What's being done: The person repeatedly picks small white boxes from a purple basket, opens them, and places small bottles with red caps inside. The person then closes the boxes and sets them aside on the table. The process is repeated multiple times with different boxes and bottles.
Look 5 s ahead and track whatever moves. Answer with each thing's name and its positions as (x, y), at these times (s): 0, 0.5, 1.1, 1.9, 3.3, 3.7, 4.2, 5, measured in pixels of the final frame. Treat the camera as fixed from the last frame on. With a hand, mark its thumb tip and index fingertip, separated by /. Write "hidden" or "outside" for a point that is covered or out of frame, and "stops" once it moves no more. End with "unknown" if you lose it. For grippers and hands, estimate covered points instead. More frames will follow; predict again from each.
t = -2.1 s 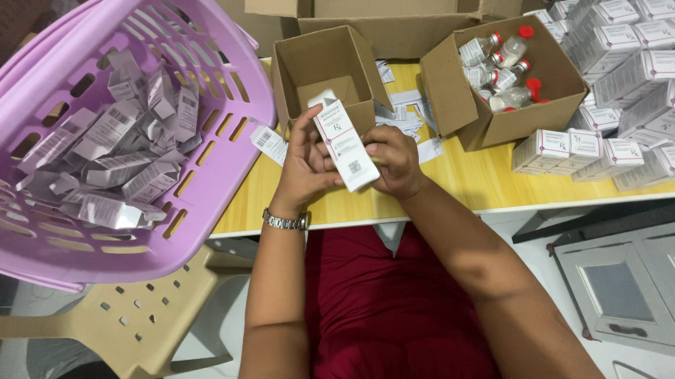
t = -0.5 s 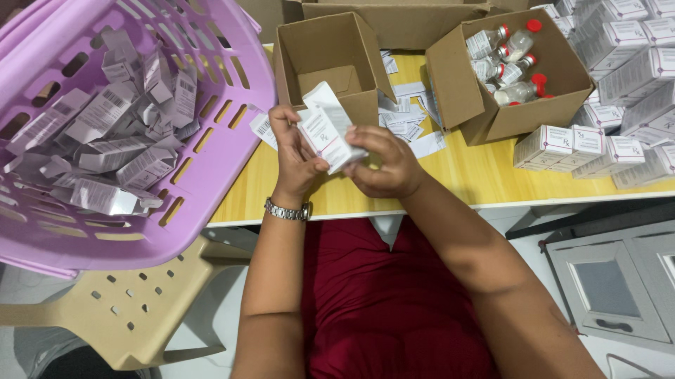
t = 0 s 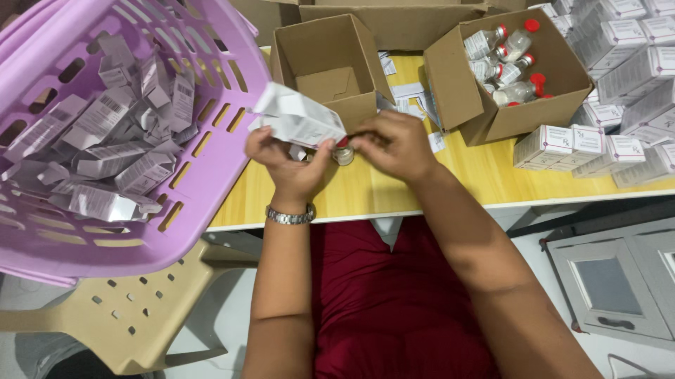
small white medicine box: (299, 118) (353, 134) (365, 148) (363, 146) (361, 151) (362, 149) stops
small bottle with red cap: (343, 153) (385, 180) (377, 130) (365, 153) stops
folded paper leaflet: hidden hidden hidden (410, 155) hidden (372, 144) (378, 140) (371, 138)
left hand: (328, 143)/(272, 131) (360, 164)/(340, 139) (371, 175)/(351, 144) (371, 176)/(360, 129) (374, 179)/(359, 150) stops
right hand: (355, 143)/(360, 125) (383, 196)/(379, 162) (368, 144)/(386, 110) (420, 164)/(419, 148) (384, 153)/(379, 143) (377, 140)/(375, 125) (378, 150)/(371, 120) (381, 142)/(376, 125)

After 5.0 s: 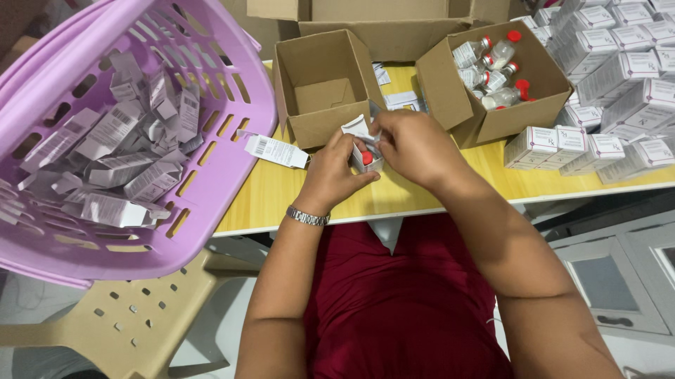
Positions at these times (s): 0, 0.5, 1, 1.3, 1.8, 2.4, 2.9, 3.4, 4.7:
small white medicine box: (364, 148) (364, 151) (364, 148) (369, 147) (373, 157) (372, 159) (371, 154) (489, 152) (503, 146)
left hand: (377, 180)/(359, 153) (378, 179)/(361, 153) (377, 178)/(358, 150) (377, 176)/(355, 140) (379, 182)/(364, 157) (373, 172)/(365, 150) (372, 174)/(362, 152) (404, 209)/(412, 166) (466, 147)/(479, 101)
right hand: (380, 143)/(375, 127) (378, 148)/(378, 145) (376, 149)/(377, 147) (381, 141)/(377, 137) (382, 152)/(377, 124) (378, 162)/(374, 158) (367, 172)/(374, 163) (487, 154)/(513, 147) (481, 162)/(500, 153)

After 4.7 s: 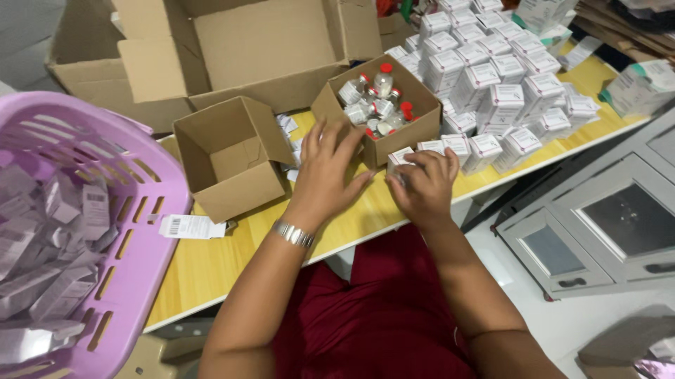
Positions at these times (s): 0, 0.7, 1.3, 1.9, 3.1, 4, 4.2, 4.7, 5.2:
small white medicine box: (400, 162) (406, 170) (407, 170) (366, 132) (336, 93) stops
cardboard box of bottles: (371, 111) (356, 127) (341, 197) (338, 201) (381, 147) stops
small white medicine box: (192, 226) (192, 226) (192, 226) (192, 226) (192, 226) (194, 233) (195, 234) (252, 231) (283, 226)
small white medicine box: (430, 151) (430, 151) (428, 155) (379, 114) (358, 85) stops
small white medicine box: (456, 147) (456, 147) (457, 146) (399, 100) (369, 74) stops
left hand: (364, 173)/(359, 133) (356, 180)/(341, 169) (330, 259)/(310, 262) (332, 270)/(312, 269) (400, 217)/(393, 190) (196, 246)/(168, 201) (194, 240)/(193, 214) (269, 238)/(237, 209) (302, 243)/(265, 206)
right hand: (388, 180)/(399, 169) (398, 177)/(404, 169) (401, 189)/(413, 152) (365, 150)/(368, 113) (383, 142)/(372, 125) (310, 185)/(291, 170) (294, 180)/(295, 159) (306, 189)/(303, 182) (297, 220)/(285, 204)

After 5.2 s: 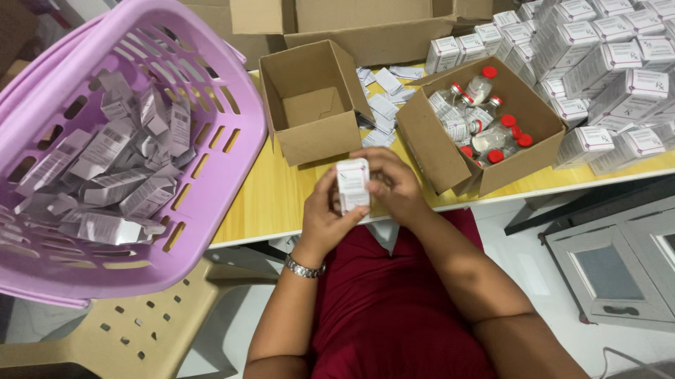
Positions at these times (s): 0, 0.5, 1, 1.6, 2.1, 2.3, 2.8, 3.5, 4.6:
small white medicine box: (353, 186) (359, 194) (344, 182) (337, 176) (345, 179) (348, 181) (351, 180) (329, 188) (330, 182)
left hand: (366, 208)/(337, 163) (369, 208)/(354, 171) (363, 196)/(340, 169) (353, 204)/(330, 154) (357, 212)/(337, 157) (360, 204)/(339, 158) (355, 200)/(338, 159) (342, 213)/(321, 170) (339, 191)/(312, 197)
right hand: (370, 183)/(358, 165) (368, 198)/(369, 188) (382, 200)/(385, 168) (378, 227)/(365, 191) (367, 230)/(367, 203) (369, 220)/(372, 199) (371, 213)/(373, 202) (352, 217)/(351, 213) (378, 157)/(379, 154)

